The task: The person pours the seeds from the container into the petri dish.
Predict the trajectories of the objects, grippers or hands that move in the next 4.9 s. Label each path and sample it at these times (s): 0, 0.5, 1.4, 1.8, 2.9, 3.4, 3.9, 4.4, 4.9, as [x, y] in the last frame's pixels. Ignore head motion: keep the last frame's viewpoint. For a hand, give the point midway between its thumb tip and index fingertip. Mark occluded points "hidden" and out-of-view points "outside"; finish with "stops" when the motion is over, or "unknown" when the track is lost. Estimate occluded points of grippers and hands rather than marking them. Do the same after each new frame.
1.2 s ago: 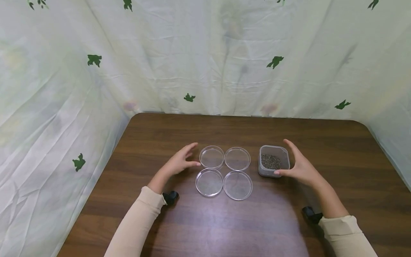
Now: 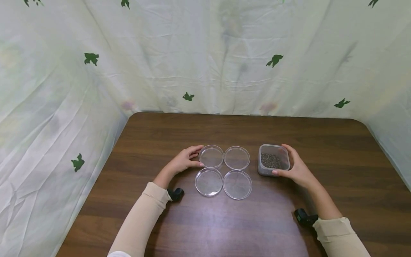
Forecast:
clear square plastic seed container: [274, 160] [274, 158] [270, 145] [260, 141] [236, 137] [230, 140] [226, 141] stops
right hand: [273, 157] [273, 156] [268, 143] [257, 139] [231, 137] [224, 140] [219, 142] [217, 143] [215, 144]

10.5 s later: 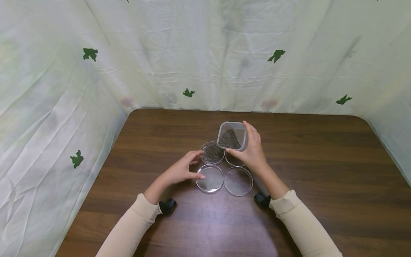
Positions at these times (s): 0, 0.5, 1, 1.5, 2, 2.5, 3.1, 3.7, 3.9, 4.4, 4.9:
clear square plastic seed container: [232, 137] [235, 138] [237, 141] [236, 142] [229, 147] [224, 152] [222, 154] [221, 154] [221, 154] hidden hidden
left hand: [198, 164] [199, 175] stops

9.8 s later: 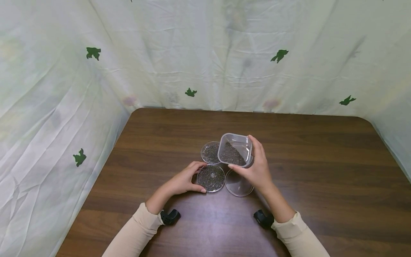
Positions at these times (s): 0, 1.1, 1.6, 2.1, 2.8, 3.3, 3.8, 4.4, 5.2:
clear square plastic seed container: [235, 150] [265, 143] [276, 145] [279, 148] stops
right hand: [233, 151] [263, 144] [275, 145] [278, 147] [281, 147] [278, 145] [262, 156] [244, 176] [239, 181]

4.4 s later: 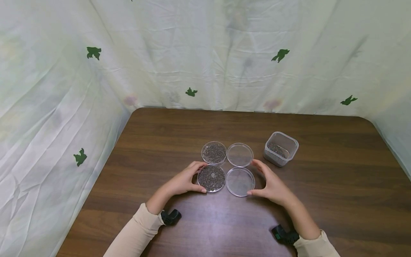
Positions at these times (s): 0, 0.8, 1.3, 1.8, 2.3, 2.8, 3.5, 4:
clear round petri dish lid: [240, 181] [240, 181] [240, 181] [240, 180] [238, 178] [234, 177] [230, 176] [226, 176]
right hand: [244, 176] [239, 181] [240, 180] [240, 178] [237, 175] [230, 173] [223, 172] [220, 172]

